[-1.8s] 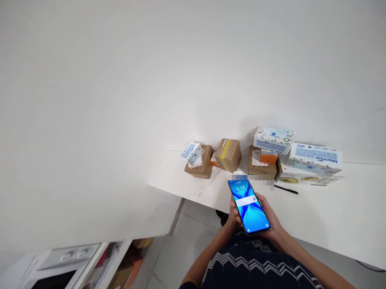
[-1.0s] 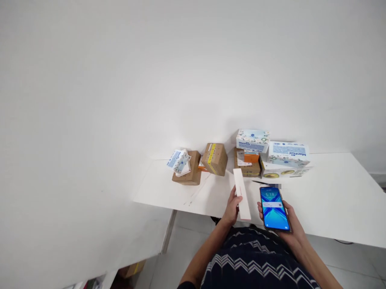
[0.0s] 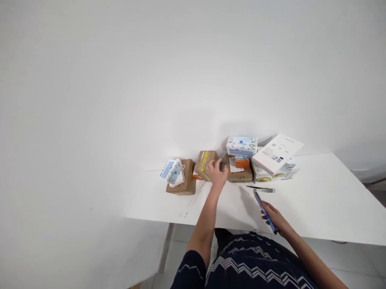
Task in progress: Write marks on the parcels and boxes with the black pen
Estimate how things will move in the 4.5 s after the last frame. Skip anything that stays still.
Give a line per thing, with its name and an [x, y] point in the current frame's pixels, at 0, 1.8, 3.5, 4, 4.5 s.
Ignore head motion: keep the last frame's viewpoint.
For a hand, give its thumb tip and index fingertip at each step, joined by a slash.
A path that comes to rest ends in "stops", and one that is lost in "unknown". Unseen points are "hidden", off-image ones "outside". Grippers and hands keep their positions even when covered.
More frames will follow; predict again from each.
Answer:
brown parcel with yellow tape: [207, 165] [213, 201] [201, 199] [202, 193] [210, 193]
left hand: [226, 166]/[222, 160] [164, 214]/[179, 197] [149, 228]/[171, 207] unknown
right hand: [261, 204]/[260, 202] [230, 202]/[228, 207] [239, 194]/[222, 191] [240, 192]/[224, 188] [244, 188]/[228, 186]

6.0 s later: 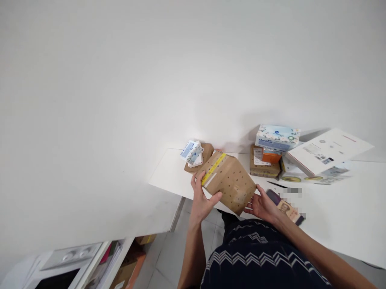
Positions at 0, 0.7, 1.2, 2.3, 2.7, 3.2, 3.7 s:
black pen: [281, 186] [284, 189] [268, 187] [232, 177] [231, 177] [250, 176] hidden
left hand: [220, 192]/[205, 172] [229, 201]/[218, 180] [226, 195]/[217, 181] [230, 195]/[228, 202] stops
right hand: [255, 186]/[244, 194] [283, 190]/[279, 188] [265, 182]/[263, 174] [221, 177]/[221, 179] [220, 177]/[221, 180] [233, 171]/[232, 172] unknown

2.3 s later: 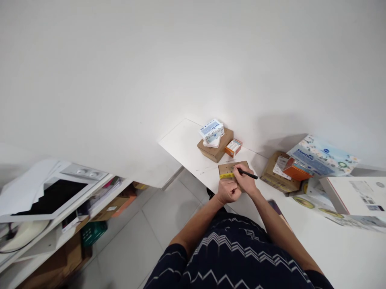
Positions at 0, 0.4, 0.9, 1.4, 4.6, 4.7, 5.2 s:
smartphone: [279, 215] [279, 215] [279, 215] [279, 215] [242, 190] [254, 194] [267, 214]
black pen: [247, 173] [245, 173] [267, 181] hidden [262, 186] stops
right hand: [235, 168]/[234, 170] [234, 168]/[234, 171] [252, 168]/[249, 168] unknown

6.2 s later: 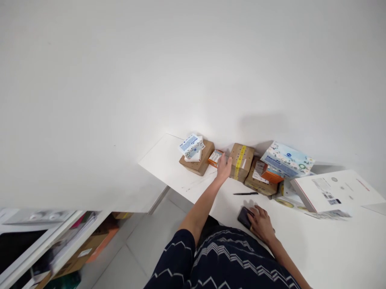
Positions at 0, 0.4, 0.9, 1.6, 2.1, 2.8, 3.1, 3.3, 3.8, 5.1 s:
small orange printed box: [216, 158] [216, 157] [215, 173] [225, 196] [226, 198] [235, 201] [230, 202] [226, 197] [226, 197] [232, 201]
left hand: [230, 159]/[225, 154] [219, 164]/[216, 156] [217, 180]/[212, 172] [223, 206]/[217, 193] [223, 206]/[217, 188] [222, 207]/[222, 189] [223, 209]/[221, 190] [222, 201]/[217, 187] [222, 199]/[218, 190] [224, 212]/[219, 189]
right hand: [250, 215]/[248, 209] [246, 211]/[243, 207] [246, 210]/[244, 208] [230, 205]/[231, 187] [234, 207]/[235, 188] [244, 198]/[232, 192] [245, 194]/[227, 194] [243, 196]/[242, 185] [228, 215]/[242, 185] [244, 194]/[226, 199]

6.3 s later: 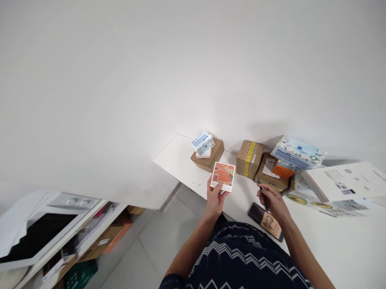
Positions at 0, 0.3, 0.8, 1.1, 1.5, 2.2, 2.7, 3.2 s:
black pen: [264, 198] [292, 196] [288, 192] [280, 199] [270, 202] [265, 197] [270, 185] hidden
small orange printed box: [223, 177] [228, 178] [228, 180] [230, 180] [233, 182] [234, 182] [229, 181] [227, 180]
left hand: [222, 182]/[215, 175] [226, 184]/[217, 175] [231, 193]/[223, 180] [233, 194]/[226, 182] [234, 195]/[229, 184] [234, 195]/[230, 184] [229, 193]/[226, 182] [227, 192]/[224, 181]
right hand: [262, 189]/[258, 185] [279, 186]/[276, 187] [266, 188]/[264, 186] [254, 192]/[251, 188] [246, 193]/[244, 191] [244, 191]/[242, 192] [257, 183]/[256, 189] unknown

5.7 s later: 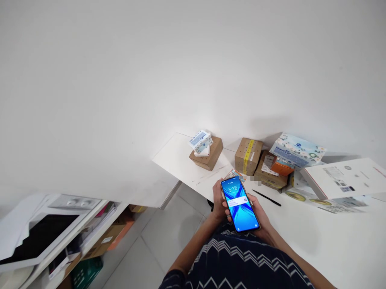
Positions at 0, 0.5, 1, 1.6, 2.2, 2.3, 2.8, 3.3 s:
smartphone: [240, 204] [249, 201] [264, 215] stops
small orange printed box: hidden [219, 177] [231, 159] [252, 145] stops
small white and blue tissue pack: [201, 141] [201, 141] [201, 141] [201, 141] [198, 141] [194, 144] [223, 177] [236, 191]
right hand: [243, 193]/[229, 196] [252, 193]/[241, 194] [262, 219]/[257, 208] [263, 219]/[257, 207] [261, 219]/[257, 208] [260, 219]/[258, 208] [254, 187]/[253, 175] [246, 185]/[243, 184]

